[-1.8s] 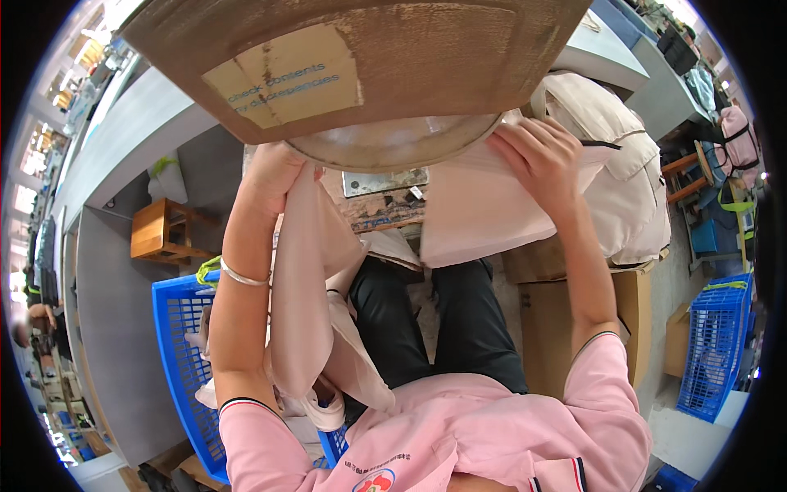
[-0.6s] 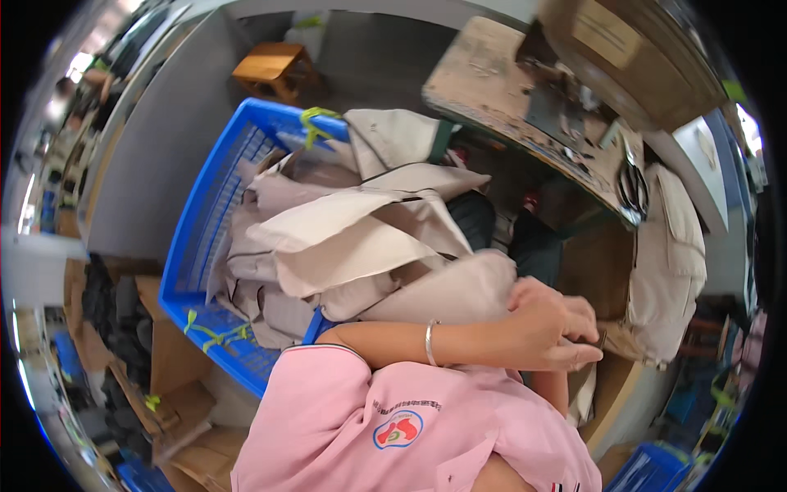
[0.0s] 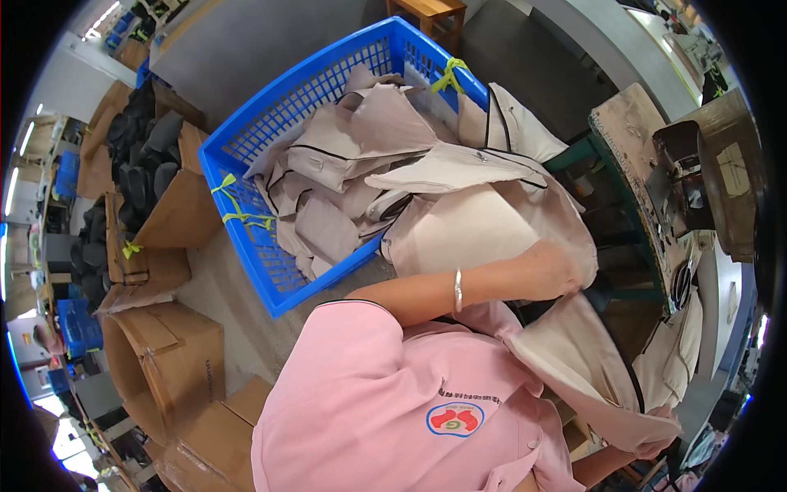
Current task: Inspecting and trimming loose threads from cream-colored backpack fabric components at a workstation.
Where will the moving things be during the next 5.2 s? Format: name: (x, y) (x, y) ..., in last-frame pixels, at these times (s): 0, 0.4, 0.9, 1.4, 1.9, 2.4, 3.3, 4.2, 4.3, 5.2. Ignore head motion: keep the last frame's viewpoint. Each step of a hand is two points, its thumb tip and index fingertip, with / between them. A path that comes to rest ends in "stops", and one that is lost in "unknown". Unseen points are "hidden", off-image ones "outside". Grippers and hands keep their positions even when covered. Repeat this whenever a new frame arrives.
cream zippered fabric panel: (588, 367) (573, 390) (567, 353) (630, 295) (634, 284) (640, 279) (545, 456) stops
cream zippered fabric panel: (473, 228) (542, 249) (518, 274) (564, 243) (563, 226) (558, 223) (531, 264) (488, 307) (489, 303) (493, 271)
left hand: (570, 299)/(563, 295) (634, 345)/(630, 340) (627, 293)/(621, 290) (671, 220)/(669, 218) (668, 202)/(669, 192) (667, 182)/(668, 174) (648, 254)/(645, 250) (546, 345)/(542, 344) (548, 346)/(545, 346) (551, 337)/(549, 338)
right hand: (670, 404)/(668, 394) (631, 357)/(649, 322) (628, 312)/(632, 297) (675, 251)/(678, 239) (677, 227)/(678, 214) (684, 227)/(688, 212) (621, 417)/(628, 413) (497, 468)/(480, 473) (472, 465)/(451, 466) (458, 423)/(450, 428)

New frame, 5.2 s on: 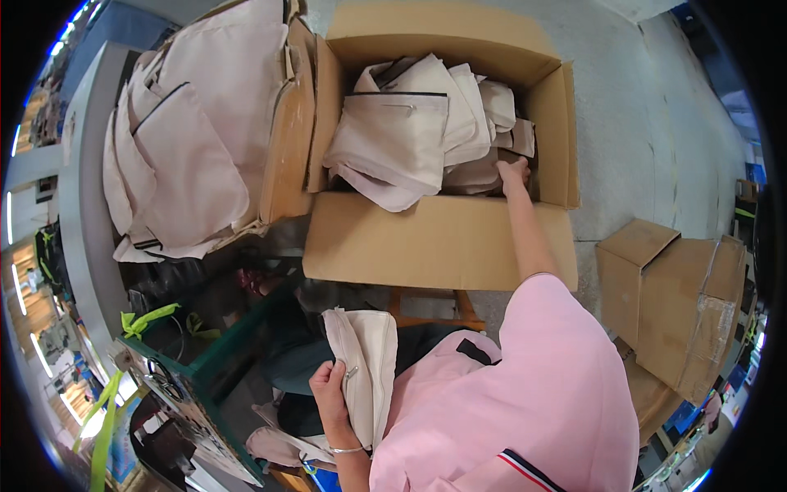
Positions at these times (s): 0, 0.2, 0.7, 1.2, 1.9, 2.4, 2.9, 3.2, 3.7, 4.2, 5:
cream zippered fabric panel: (391, 141) (391, 141) (391, 141) (412, 140) (410, 146) (410, 146) (410, 146) hidden hidden hidden hidden
cream zippered fabric panel: (365, 369) (373, 365) (371, 365) (378, 364) (380, 365) (368, 368) (335, 387) (335, 430) (296, 452) (305, 428) (238, 404)
cream fabric panel with black trim: hidden hidden hidden hidden hidden hidden (358, 433) (358, 433) (338, 451) outside (307, 466)
open cardboard box: (445, 148) (445, 148) (445, 148) (445, 148) (455, 132) (456, 154) (425, 205) (382, 260) stops
left hand: (340, 361)/(343, 366) (345, 355)/(346, 362) (343, 354)/(345, 361) (347, 355)/(351, 362) (349, 354)/(354, 361) (340, 360)/(346, 366) (314, 404)/(318, 398) (298, 421)/(294, 412) (323, 433)/(299, 429) (265, 448)/(238, 443) (285, 453)/(286, 439)
right hand: (503, 162)/(515, 157) (498, 145)/(504, 145) (539, 151)/(556, 152) (439, 178)/(432, 168) (441, 210)/(446, 174) (437, 222)/(439, 185) (388, 267)/(368, 241) (289, 429)/(257, 426) (281, 446)/(271, 442) (299, 392)/(288, 385) (285, 418)/(272, 420)

